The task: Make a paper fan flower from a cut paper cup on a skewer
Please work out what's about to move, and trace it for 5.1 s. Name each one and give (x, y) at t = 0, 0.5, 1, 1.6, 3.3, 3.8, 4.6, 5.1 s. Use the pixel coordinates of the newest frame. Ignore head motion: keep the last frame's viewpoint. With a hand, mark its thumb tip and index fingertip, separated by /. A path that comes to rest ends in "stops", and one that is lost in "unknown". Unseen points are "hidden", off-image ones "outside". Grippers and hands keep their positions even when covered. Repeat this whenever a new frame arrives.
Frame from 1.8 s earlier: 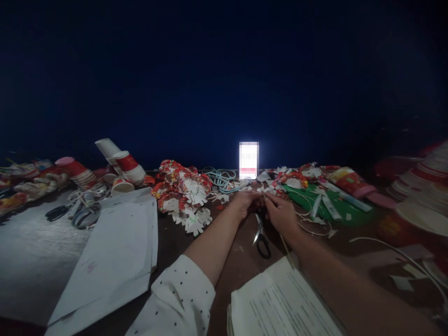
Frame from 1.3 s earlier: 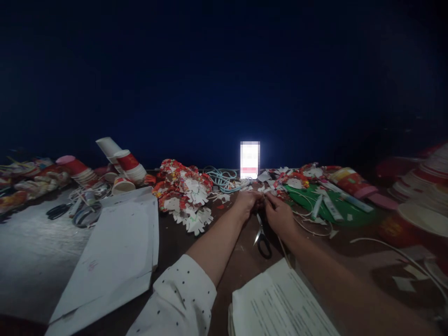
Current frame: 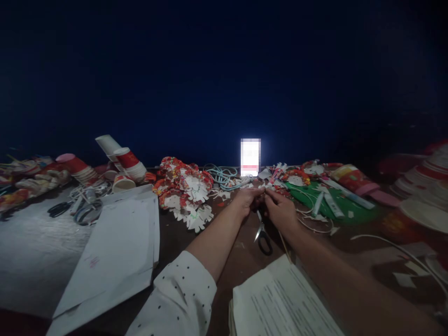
red and white cut paper strip: (270, 180) (272, 181) (266, 178) (269, 177) (266, 179) (263, 179) (262, 179) (257, 178)

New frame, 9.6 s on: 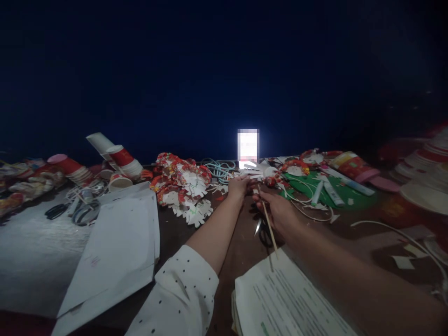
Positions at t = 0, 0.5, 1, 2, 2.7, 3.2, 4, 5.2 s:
wooden skewer: (267, 220) (271, 212) (274, 214) (276, 215) (276, 216) (274, 219) (274, 220) (277, 218)
red and white cut paper strip: (252, 175) (263, 176) (264, 176) stops
left hand: (252, 176)/(253, 176) (264, 177)/(261, 180) (261, 179)/(259, 182) (265, 177)/(259, 182) stops
right hand: (258, 192)/(260, 189) (260, 184)/(262, 180) (263, 184)/(265, 180) (261, 187)/(260, 181) stops

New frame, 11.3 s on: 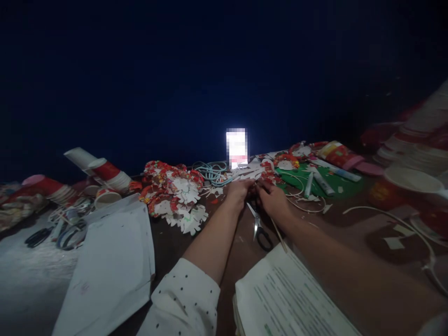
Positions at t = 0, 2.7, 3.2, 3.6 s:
wooden skewer: (271, 217) (277, 210) (283, 213) (280, 216)
left hand: (257, 179)/(254, 182) (258, 173)/(256, 179) (263, 173)/(262, 178) (261, 174)/(260, 176)
right hand: (257, 186)/(251, 182) (258, 181)/(261, 182) (259, 182)/(262, 178) (257, 181)/(260, 186)

